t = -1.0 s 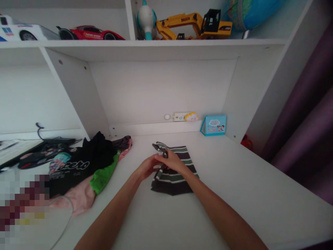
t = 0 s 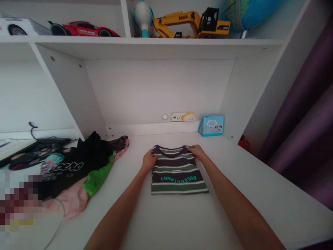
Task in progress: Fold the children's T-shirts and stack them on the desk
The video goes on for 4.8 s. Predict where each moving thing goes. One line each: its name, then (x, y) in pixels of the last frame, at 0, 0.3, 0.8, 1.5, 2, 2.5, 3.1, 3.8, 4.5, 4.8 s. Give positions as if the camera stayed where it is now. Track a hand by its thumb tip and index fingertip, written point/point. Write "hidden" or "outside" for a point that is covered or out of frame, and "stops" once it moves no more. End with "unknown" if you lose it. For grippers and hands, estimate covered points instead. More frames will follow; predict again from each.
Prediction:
green and brown striped T-shirt: (177, 169) (178, 168) (174, 170) (219, 151) (222, 148) (224, 151) stops
black T-shirt with white lettering: (77, 164) (77, 164) (77, 164) (77, 164) (77, 164) (76, 161) (158, 173) (190, 157) (169, 95) (175, 165)
left hand: (157, 156)/(155, 149) (157, 157)/(156, 149) (157, 156)/(156, 151) (155, 155)/(155, 150) (156, 156)/(156, 152) (106, 157)/(96, 157) (194, 201)/(189, 203) (142, 139)/(145, 140) (115, 77)/(118, 63) (130, 192)/(141, 188)
right hand: (188, 148)/(188, 149) (188, 144)/(185, 141) (170, 162)/(178, 153) (200, 158)/(203, 148) (213, 157)/(215, 150) (220, 156)/(219, 155) (195, 176)/(184, 155) (235, 135)/(236, 133) (248, 71)/(238, 66) (244, 180)/(232, 170)

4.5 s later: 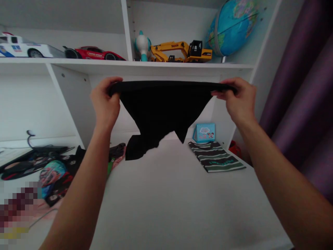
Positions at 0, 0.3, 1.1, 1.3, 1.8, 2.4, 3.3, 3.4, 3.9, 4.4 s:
black T-shirt with white lettering: (164, 111) (170, 168) (157, 182) (155, 200) (172, 151) (158, 116) (171, 194) (170, 191) (167, 192) (168, 190)
left hand: (122, 96)/(125, 85) (130, 193)/(140, 190) (182, 200)/(195, 183) (186, 177)/(180, 179) (114, 94)/(118, 94) (118, 95)/(117, 100) (154, 164)/(151, 158) (154, 165)/(150, 158) unknown
right hand: (223, 93)/(216, 88) (229, 181)/(220, 173) (184, 204)/(179, 187) (173, 207)/(190, 183) (257, 140)/(249, 146) (219, 108)/(217, 107) (193, 153)/(189, 153) (189, 151)/(184, 149) (191, 151)/(192, 150) (181, 148)/(181, 144)

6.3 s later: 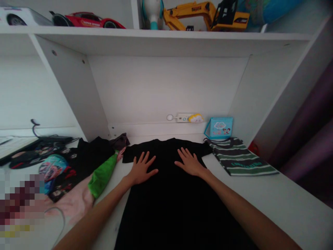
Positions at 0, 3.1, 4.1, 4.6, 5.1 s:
black T-shirt with white lettering: (172, 193) (189, 193) (185, 200) (183, 205) (180, 203)
left hand: (157, 169)/(154, 155) (170, 154)/(168, 146) unknown

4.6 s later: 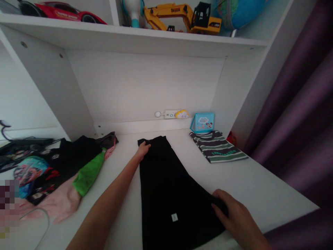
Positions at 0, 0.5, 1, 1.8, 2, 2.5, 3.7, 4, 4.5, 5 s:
black T-shirt with white lettering: (169, 193) (166, 192) (163, 179) (163, 179) (163, 179) (163, 179) (161, 200) (160, 180) (159, 179) (159, 129)
right hand: (215, 207)/(209, 200) (195, 235)/(186, 227) (178, 208)/(171, 188) (175, 169)/(170, 160) (162, 144)/(164, 138) (164, 156)/(167, 146) unknown

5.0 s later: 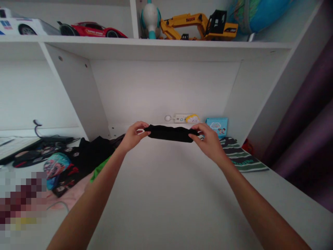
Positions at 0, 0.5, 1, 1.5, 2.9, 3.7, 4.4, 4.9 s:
black T-shirt with white lettering: (171, 133) (174, 169) (180, 172) (177, 181) (173, 168) (175, 167) (227, 142) (233, 153)
left hand: (150, 134)/(149, 130) (166, 179)/(170, 173) (147, 169)/(157, 168) (153, 158)/(153, 157) (168, 162)/(165, 151) (160, 166)/(159, 163) (211, 142)/(206, 133) (228, 161)/(223, 152)
right hand: (190, 136)/(189, 132) (193, 167)/(187, 164) (189, 209)/(178, 200) (185, 153)/(185, 152) (175, 163)/(177, 151) (189, 165)/(191, 164) (237, 139)/(235, 137) (244, 150)/(243, 146)

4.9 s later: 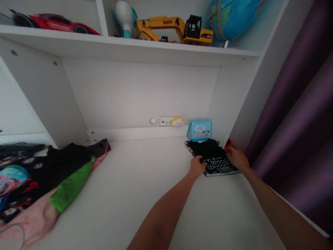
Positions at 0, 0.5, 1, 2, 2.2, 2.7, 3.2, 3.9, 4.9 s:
black T-shirt with colorful cartoon print: (36, 178) (36, 178) (30, 184) (152, 195) (146, 198) (153, 193) (160, 186) (172, 168) (163, 185)
left hand: (209, 166)/(205, 156) (134, 163)/(137, 159) (66, 164)/(56, 161) (137, 179)/(142, 166) (150, 192)/(161, 174) (145, 170)/(147, 167) (108, 137)/(110, 137) (150, 169)/(151, 160) (103, 156)/(109, 151)
right hand: (225, 154)/(225, 149) (208, 163)/(210, 157) (203, 167)/(203, 161) (171, 181)/(169, 180) (164, 185)/(160, 184) (187, 186)/(186, 176) (237, 160)/(233, 154) (195, 199)/(197, 204) (190, 134)/(188, 130)

